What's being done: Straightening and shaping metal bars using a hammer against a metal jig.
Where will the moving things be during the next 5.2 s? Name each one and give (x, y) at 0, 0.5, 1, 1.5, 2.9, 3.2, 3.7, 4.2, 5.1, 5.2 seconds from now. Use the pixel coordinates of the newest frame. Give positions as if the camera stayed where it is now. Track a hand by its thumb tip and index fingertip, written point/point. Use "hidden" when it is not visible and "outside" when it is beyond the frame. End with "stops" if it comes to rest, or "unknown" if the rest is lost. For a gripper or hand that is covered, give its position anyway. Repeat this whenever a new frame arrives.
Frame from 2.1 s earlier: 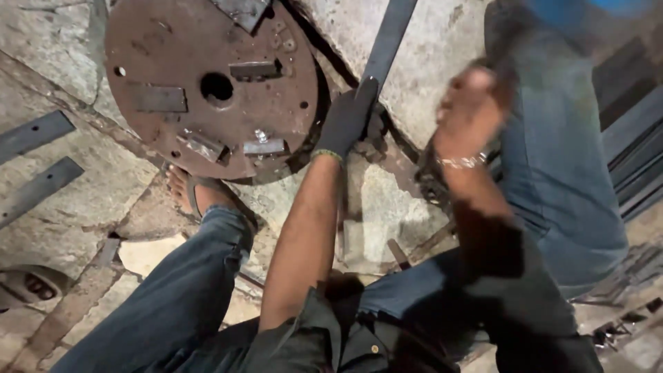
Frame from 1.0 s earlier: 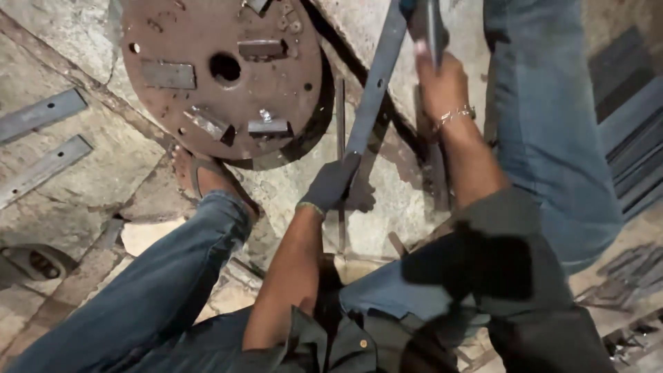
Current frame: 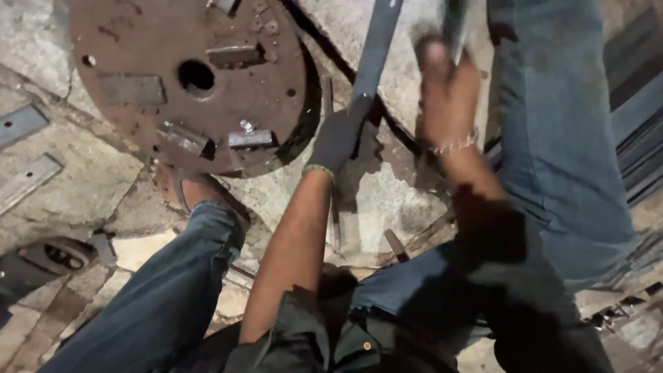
grey flat metal bar with holes: (379, 36) (386, 48) (377, 54) outside (369, 26) (374, 34) (345, 41) (420, 109) outside outside
blue-headed hammer: (453, 36) (450, 22) (435, 29) (464, 69) (419, 55) (410, 50) (440, 76) (473, 167) (461, 64) (458, 40)
left hand: (366, 105)/(373, 104) (367, 125)/(373, 148) (362, 132)/(365, 155) (369, 63)/(370, 66) (357, 128)/(357, 158) (355, 135)/(354, 168) (314, 134)/(320, 160) (339, 106)/(357, 103) (381, 93)/(409, 128) (407, 86)/(448, 104)
right hand: (453, 48)/(443, 60) (445, 10)/(435, 38) (428, 24)/(419, 55) (438, 86)/(426, 94) (405, 67)/(403, 71) (397, 62)/(409, 73) (406, 76)/(444, 40) (464, 130)/(476, 119) (455, 44)/(471, 28) (452, 46)/(473, 39)

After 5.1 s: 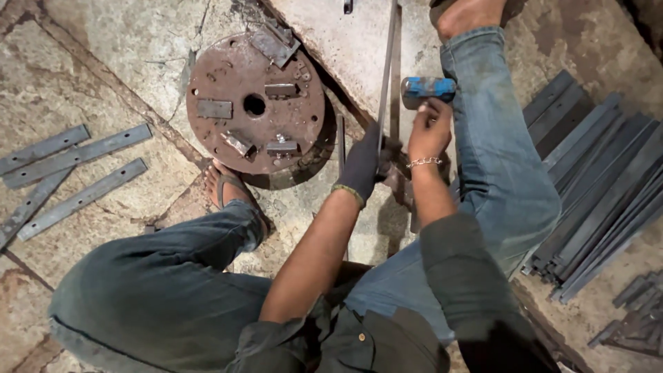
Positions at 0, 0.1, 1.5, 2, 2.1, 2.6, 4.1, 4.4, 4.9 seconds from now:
grey flat metal bar with holes: (388, 67) (397, 52) (373, 103) (380, 110) (383, 114) (373, 126) (387, 56) (390, 57) (375, 80)
blue-headed hammer: (428, 119) (428, 114) (435, 123) (416, 125) (453, 124) (407, 118) (419, 109) (423, 98) (425, 100)
left hand: (373, 121)/(393, 146) (385, 109)/(411, 122) (363, 143)/(365, 158) (369, 163)/(371, 164) (372, 166)/(370, 175) (366, 186)/(366, 191) (381, 93)/(399, 112) (382, 86)/(402, 104) (365, 159)/(364, 154)
right hand: (421, 106)/(429, 98) (425, 117)/(438, 113) (407, 136)/(415, 134) (402, 145)/(414, 150) (422, 133)/(439, 127) (393, 127)/(406, 127) (406, 126)/(406, 127) (413, 116)/(413, 115) (412, 112)/(411, 127)

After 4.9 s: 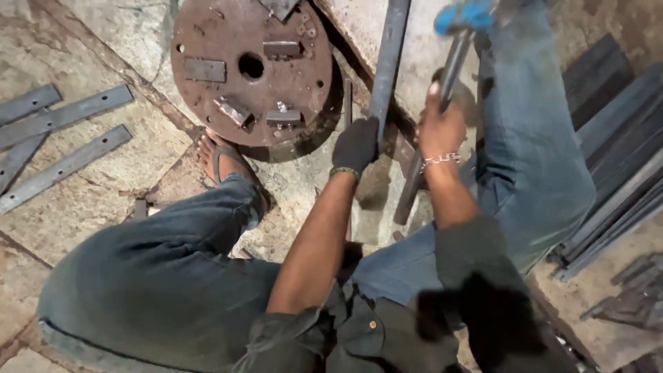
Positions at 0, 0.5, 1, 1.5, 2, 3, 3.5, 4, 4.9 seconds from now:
grey flat metal bar with holes: (392, 47) (391, 108) (388, 109) (400, 6) (395, 0) (370, 58) (400, 73) (491, 81) (433, 85)
blue-headed hammer: (450, 75) (415, 73) (423, 77) (432, 66) (426, 63) (433, 77) (450, 87) stops
thin brown metal rod: (348, 119) (348, 119) (348, 119) (348, 119) (348, 119) (348, 119) (340, 154) (339, 146) (392, 76)
left hand: (376, 138)/(375, 132) (383, 185)/(375, 200) (381, 195)/(370, 210) (382, 70)/(399, 85) (384, 53)/(406, 76) (354, 137)/(356, 154) (343, 146)/(331, 152) (341, 159)/(336, 158) (390, 88)/(390, 71)
right hand: (435, 88)/(431, 105) (404, 86)/(415, 93) (411, 91)/(425, 90) (417, 80)/(424, 86) (415, 75)/(403, 77) (413, 81)/(428, 70) (402, 80)/(406, 82) (423, 141)/(442, 131) (423, 122)/(422, 114)

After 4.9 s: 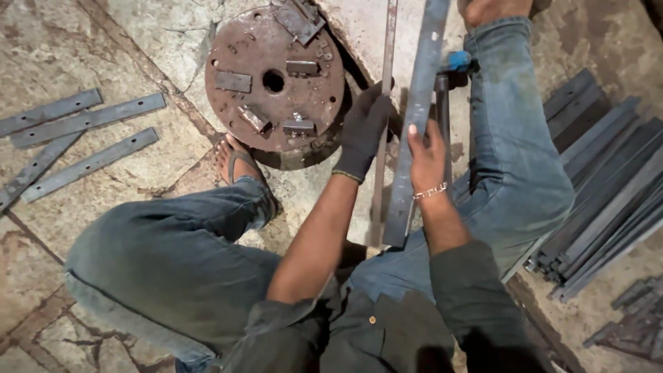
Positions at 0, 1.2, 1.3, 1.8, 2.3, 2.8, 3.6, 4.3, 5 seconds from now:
grey flat metal bar with holes: (420, 98) (406, 114) (405, 115) (409, 113) (407, 113) (406, 112) (408, 115) (404, 115) (402, 113)
thin brown metal rod: (386, 93) (394, 115) (393, 116) (398, 113) (397, 110) (396, 113) (394, 117) (392, 119) (388, 115)
right hand: (412, 129)/(412, 124) (402, 126)/(400, 118) (401, 126)/(401, 119) (404, 124)/(403, 115) (401, 125)/(400, 117) (402, 124)/(401, 114) (405, 129)/(407, 128) (401, 127)/(403, 129) (399, 126)/(400, 128)

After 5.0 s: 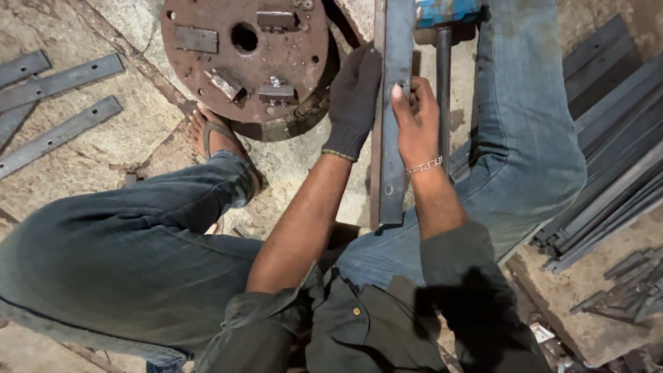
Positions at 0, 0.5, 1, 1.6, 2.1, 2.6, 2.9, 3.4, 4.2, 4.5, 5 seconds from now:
grey flat metal bar with holes: (398, 70) (408, 74) (390, 69) (297, 67) (279, 60) (278, 62) (282, 65) (283, 65) (279, 63) (277, 52) (283, 35)
blue-headed hammer: (443, 64) (443, 64) (443, 64) (443, 64) (438, 61) (401, 80) (357, 69) (343, 97) (327, 71) (327, 81) (316, 97)
thin brown metal rod: (378, 78) (342, 91) (326, 142) (203, 102) stops
left hand: (372, 54)/(377, 43) (347, 88)/(339, 86) (344, 131)/(337, 135) (284, 103)/(314, 122) (290, 113)/(288, 121) (288, 116)/(291, 129) (287, 110)/(286, 117) (288, 108)/(287, 115) (289, 122)/(290, 136) (286, 107)/(286, 115) (291, 103)/(287, 101)
right hand: (394, 88)/(396, 89) (403, 87)/(406, 86) (388, 92)/(388, 89) (304, 63)/(308, 55) (409, 79)/(438, 62) (387, 66)/(387, 81) (319, 82)/(340, 72) (318, 106)/(337, 97) (300, 75)/(319, 60) (306, 93)/(327, 87) (303, 109)/(319, 98)

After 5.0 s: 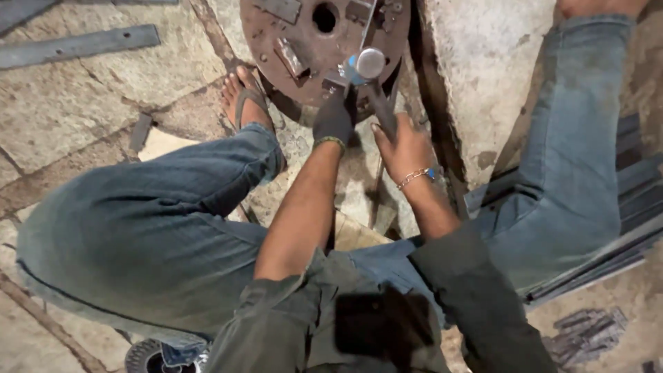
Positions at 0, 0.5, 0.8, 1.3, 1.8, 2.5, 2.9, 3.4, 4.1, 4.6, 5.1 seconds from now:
grey flat metal bar with holes: (368, 31) (361, 47) (364, 56) (359, 46) (361, 42) (363, 39) (369, 54) (371, 60) (373, 50) (386, 42) (390, 26)
blue-headed hammer: (384, 112) (396, 83) (440, 103) (403, 97) (393, 84) (383, 118) (430, 119) (454, 106) (457, 114) (445, 135) (424, 109)
left hand: (350, 103)/(343, 98) (353, 114)/(344, 118) (346, 134)/(337, 145) (348, 127)/(342, 135) (351, 102)/(345, 108) (347, 110)/(341, 112) (348, 141)/(338, 151) (349, 153)/(340, 162) (358, 136)/(351, 144) (369, 113)/(356, 116) (373, 104)/(363, 108)
right hand: (377, 127)/(396, 121) (390, 103)/(408, 98) (404, 105)/(429, 98) (384, 116)/(405, 110) (381, 106)/(406, 95) (378, 136)/(397, 130) (400, 118)/(422, 109) (420, 109)/(446, 102) (426, 122)/(452, 115) (428, 141)/(451, 133) (418, 127)/(440, 119)

